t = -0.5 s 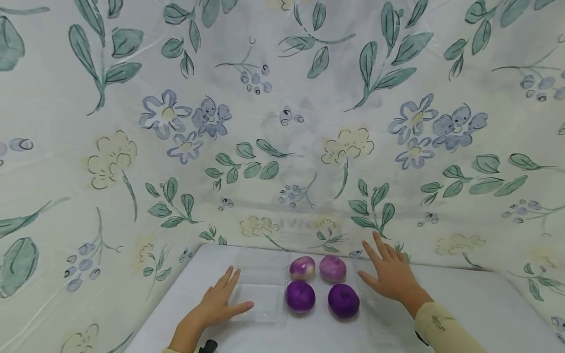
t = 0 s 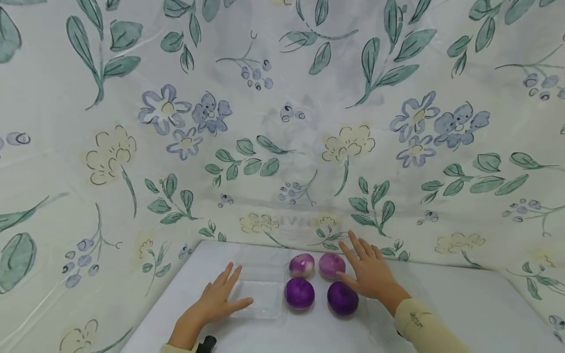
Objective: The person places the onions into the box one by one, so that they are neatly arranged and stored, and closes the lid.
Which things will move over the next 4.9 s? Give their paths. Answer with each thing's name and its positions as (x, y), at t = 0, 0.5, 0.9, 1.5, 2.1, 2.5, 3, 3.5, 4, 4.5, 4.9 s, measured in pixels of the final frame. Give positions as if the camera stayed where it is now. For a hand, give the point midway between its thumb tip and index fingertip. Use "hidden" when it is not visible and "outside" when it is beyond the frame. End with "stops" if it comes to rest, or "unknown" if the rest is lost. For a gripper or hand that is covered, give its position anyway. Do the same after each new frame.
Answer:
dark purple onion: (299, 293) (299, 293) (299, 293) (299, 291) (299, 295) (299, 295) (301, 293) (307, 285) (307, 271) (289, 268) (274, 273)

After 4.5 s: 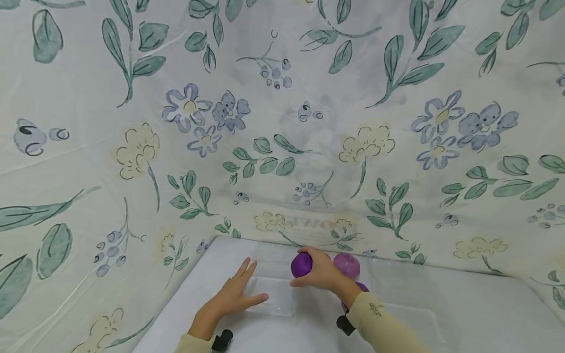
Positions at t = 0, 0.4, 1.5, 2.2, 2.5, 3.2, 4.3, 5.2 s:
dark purple onion: (304, 267) (289, 271) (268, 282) (261, 285) stops
right hand: (280, 266) (266, 269) (250, 277) (247, 280) (246, 280) (251, 281) (262, 273) (282, 256)

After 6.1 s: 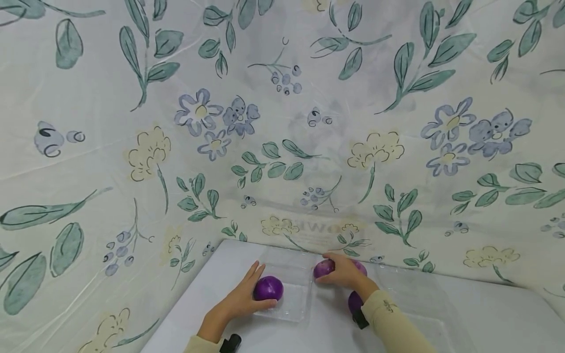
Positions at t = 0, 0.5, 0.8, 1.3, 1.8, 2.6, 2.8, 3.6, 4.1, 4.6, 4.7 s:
pink and white onion: (326, 272) (323, 280) (323, 281) (323, 285) (322, 288) (324, 288) (323, 289) (328, 283) (328, 280) (319, 278) (317, 278)
right hand: (305, 266) (305, 277) (304, 278) (302, 282) (303, 288) (302, 289) (301, 291) (304, 285) (303, 278) (296, 276) (294, 276)

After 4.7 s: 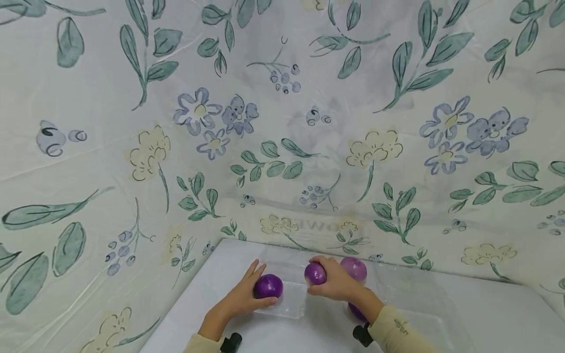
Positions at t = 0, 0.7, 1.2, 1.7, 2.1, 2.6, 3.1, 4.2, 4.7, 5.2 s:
pink and white onion: (317, 276) (301, 277) (297, 281) (292, 285) (291, 286) (292, 287) (293, 290) stops
right hand: (294, 274) (281, 274) (276, 277) (272, 282) (270, 281) (272, 280) (272, 285) (286, 262) (292, 261) (296, 262)

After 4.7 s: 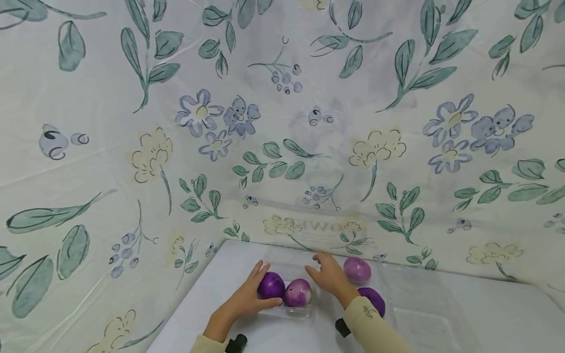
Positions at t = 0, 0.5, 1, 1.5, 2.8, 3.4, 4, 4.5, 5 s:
right hand: (295, 262) (299, 263) (301, 264) (301, 264) (305, 265) (305, 266) (306, 270) stops

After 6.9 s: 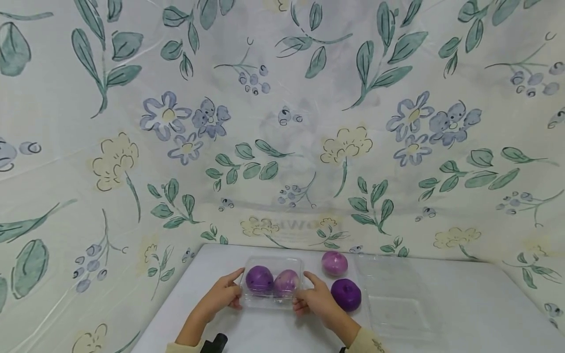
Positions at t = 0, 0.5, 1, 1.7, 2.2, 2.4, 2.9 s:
left hand: (230, 278) (230, 278) (231, 277) (228, 276) (229, 262) (236, 262) (236, 261)
right hand: (287, 282) (287, 281) (287, 282) (288, 282) (288, 273) (295, 271) (329, 270)

